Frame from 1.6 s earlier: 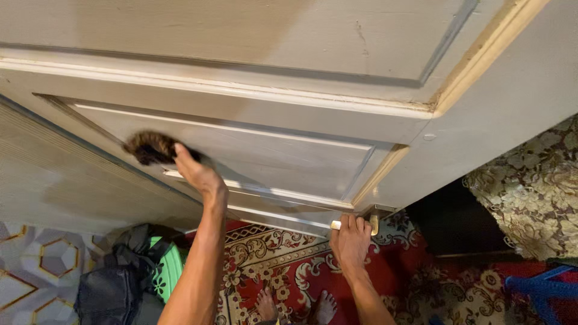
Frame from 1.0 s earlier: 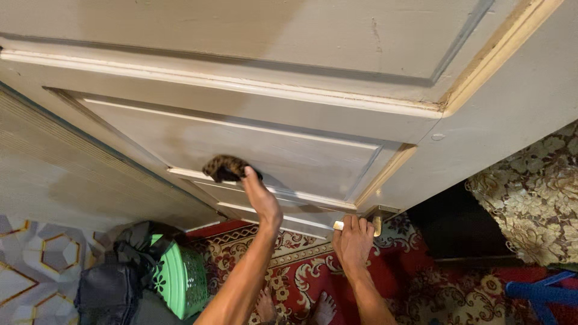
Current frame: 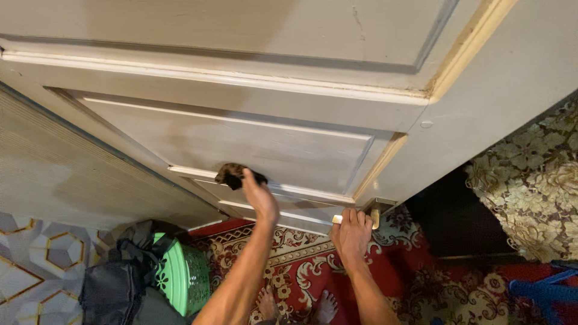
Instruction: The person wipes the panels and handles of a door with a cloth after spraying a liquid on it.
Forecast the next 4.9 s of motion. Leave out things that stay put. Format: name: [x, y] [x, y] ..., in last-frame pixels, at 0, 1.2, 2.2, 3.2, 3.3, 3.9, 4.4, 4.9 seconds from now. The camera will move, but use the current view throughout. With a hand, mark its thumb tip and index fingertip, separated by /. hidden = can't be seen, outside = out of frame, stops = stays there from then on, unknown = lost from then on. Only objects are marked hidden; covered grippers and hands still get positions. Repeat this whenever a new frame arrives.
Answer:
brown checkered cloth: [235, 176] [247, 172] [240, 178] [232, 177] [246, 177] [221, 136] [240, 179] [223, 135]
left hand: [243, 173]/[244, 175] [262, 172]/[259, 167] [244, 171]/[246, 174] [238, 170]/[244, 165] [250, 171]/[253, 172] [262, 152]/[269, 150] [252, 174]/[262, 174] [270, 152]/[269, 144]

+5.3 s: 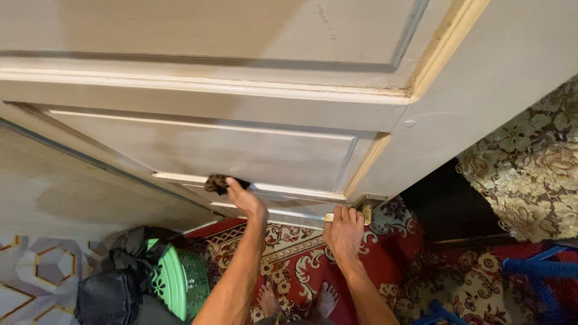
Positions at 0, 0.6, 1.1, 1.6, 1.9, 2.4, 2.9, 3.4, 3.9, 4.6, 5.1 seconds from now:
brown checkered cloth: [221, 184] [228, 143] [231, 186] [245, 154] [238, 155] [275, 190] [258, 164] [281, 188] [294, 178] [329, 182] [246, 191]
left hand: [225, 179]/[227, 179] [274, 157]/[280, 151] [238, 179]/[239, 181] [286, 165]/[288, 157] [278, 167]/[280, 164] [288, 205]/[288, 198] [283, 172]/[284, 172] [290, 195]/[293, 192] [305, 190]/[307, 182] [323, 198]/[328, 193] [249, 201]/[257, 191]

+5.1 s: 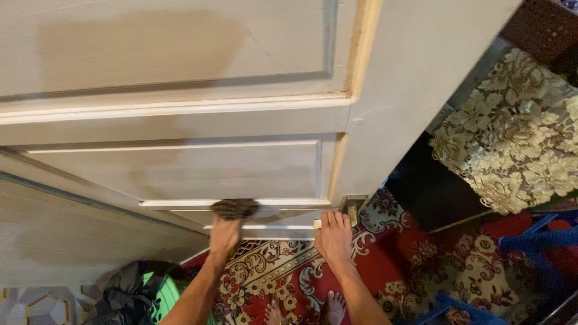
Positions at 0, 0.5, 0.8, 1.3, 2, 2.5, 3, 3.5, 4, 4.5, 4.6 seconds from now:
brown checkered cloth: [234, 209] [144, 206] [205, 208] [313, 207] [275, 211] [174, 203] [124, 214] outside [138, 212] [19, 165] [50, 175]
white paneled door with brass handle: [208, 172] [223, 170] [223, 170] [207, 169] [209, 166] [230, 169] [241, 181] [254, 181] [253, 176] stops
left hand: [239, 218]/[245, 207] [143, 196]/[157, 193] [198, 203]/[213, 200] [295, 195]/[307, 192] [257, 195]/[265, 189] [163, 196]/[166, 195] [132, 205]/[136, 205] [54, 167]/[18, 157] [154, 208]/[138, 206] [91, 170]/[74, 163] [107, 174]/[100, 173]
right hand: [320, 230]/[323, 219] [321, 229]/[326, 220] [321, 230]/[325, 220] [332, 228]/[328, 212] [332, 227]/[332, 214] [335, 226]/[337, 214] [336, 224]/[337, 217] [340, 228]/[344, 219] stops

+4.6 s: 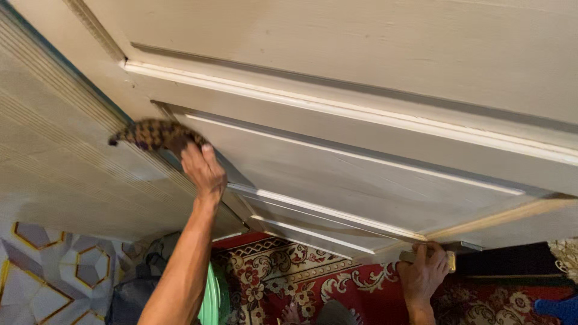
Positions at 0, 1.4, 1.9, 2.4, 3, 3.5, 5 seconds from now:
brown checkered cloth: [158, 135] [347, 295] outside outside outside outside outside
white paneled door with brass handle: [336, 182] [331, 198] stops
left hand: [206, 147]/[195, 144] [329, 281]/[338, 277] outside outside outside outside outside
right hand: [406, 260]/[418, 249] outside outside outside outside outside outside

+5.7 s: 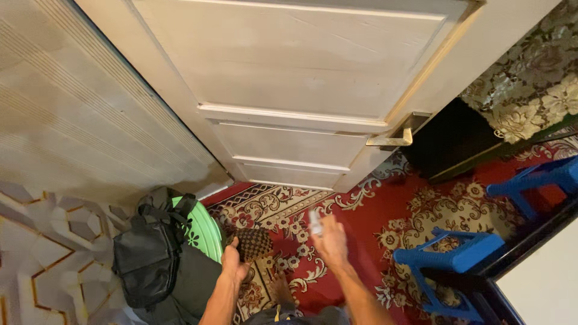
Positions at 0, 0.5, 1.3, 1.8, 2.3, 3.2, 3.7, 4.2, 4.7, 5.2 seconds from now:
brown checkered cloth: [252, 244] [240, 250] [279, 239] [348, 242] [376, 243] [350, 207] [365, 201] [390, 164] [353, 149] [354, 144]
white paneled door with brass handle: [298, 86] [298, 86] [298, 86] [298, 86] [298, 86] [298, 86] [298, 86] [298, 86] [321, 129] [310, 145]
small clear spray bottle: [317, 227] [254, 231] [367, 256] [486, 285] [553, 302] [559, 293] [559, 293] hidden hidden hidden
left hand: [236, 240]/[243, 240] [224, 247]/[226, 248] [264, 230]/[272, 230] [335, 231]/[339, 232] [364, 233]/[369, 232] [343, 201]/[345, 200] [351, 185]/[346, 179] [361, 149]/[348, 132] [361, 127]/[361, 121] [357, 134]/[358, 130]
right hand: [313, 228]/[321, 224] [253, 236]/[260, 225] [356, 252]/[366, 247] [489, 275]/[499, 283] [564, 294]/[575, 303] [398, 201]/[402, 190] [378, 195]/[368, 201] [381, 165]/[380, 167] [339, 159]/[347, 147] [343, 154]/[347, 142]

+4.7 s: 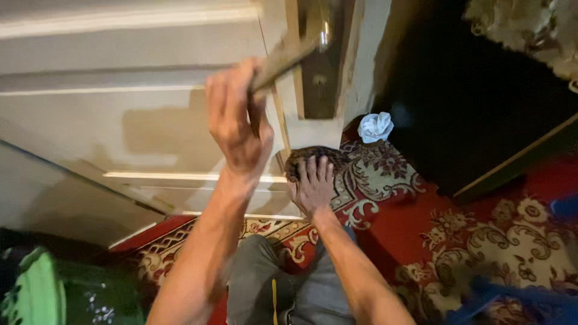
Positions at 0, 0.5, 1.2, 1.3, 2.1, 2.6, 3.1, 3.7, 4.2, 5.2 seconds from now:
brown checkered cloth: [314, 162] [313, 151] [312, 160] [312, 162] [310, 125] [313, 110] [287, 99] [264, 113] [267, 146] [230, 94]
white paneled door with brass handle: [167, 104] [174, 145] [166, 137] [169, 142] [187, 138] [181, 142] [180, 142] [181, 143] [177, 142] [160, 134]
left hand: [262, 79]/[253, 58] [276, 113]/[270, 98] [276, 105]/[267, 86] [277, 108]/[268, 86] [250, 193]/[245, 184] [250, 190]/[241, 181] [253, 192]/[242, 183] [253, 193]/[241, 183] [251, 194]/[239, 182] [221, 173]/[190, 184]
right hand: [291, 182]/[303, 160] [296, 173]/[297, 149] [304, 178]/[298, 155] [304, 180]/[296, 159] [293, 146]/[292, 125] [299, 129]/[298, 110] [274, 119]/[274, 92] [257, 135]/[244, 112] [259, 164]/[248, 150] [234, 116]/[205, 88]

